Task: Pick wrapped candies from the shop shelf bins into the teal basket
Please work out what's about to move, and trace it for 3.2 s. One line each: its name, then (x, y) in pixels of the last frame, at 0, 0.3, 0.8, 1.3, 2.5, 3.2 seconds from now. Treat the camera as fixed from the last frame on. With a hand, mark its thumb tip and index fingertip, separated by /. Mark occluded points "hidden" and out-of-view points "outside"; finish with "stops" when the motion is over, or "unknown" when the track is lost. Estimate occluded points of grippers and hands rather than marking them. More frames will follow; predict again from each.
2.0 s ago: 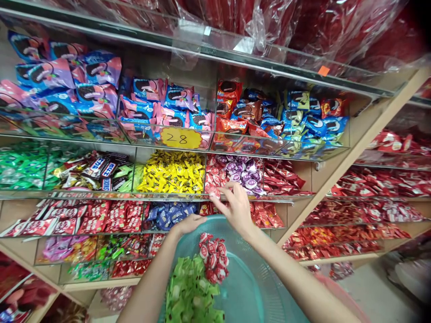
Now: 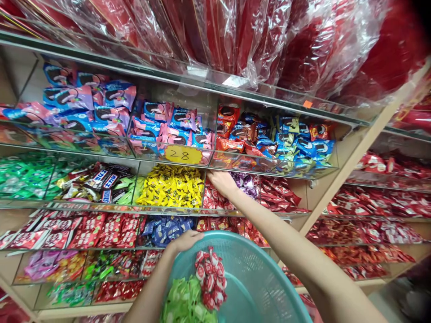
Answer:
teal plastic basket: (236, 287) (238, 292) (235, 297) (231, 300) stops
red and white wrapped candy: hidden hidden (211, 183) (220, 236) (215, 255) (213, 258)
right hand: (212, 178)/(209, 178) (212, 178)/(208, 178) (218, 187)/(211, 178) (220, 243)/(218, 236) (221, 251)/(217, 255) (216, 255)/(215, 256)

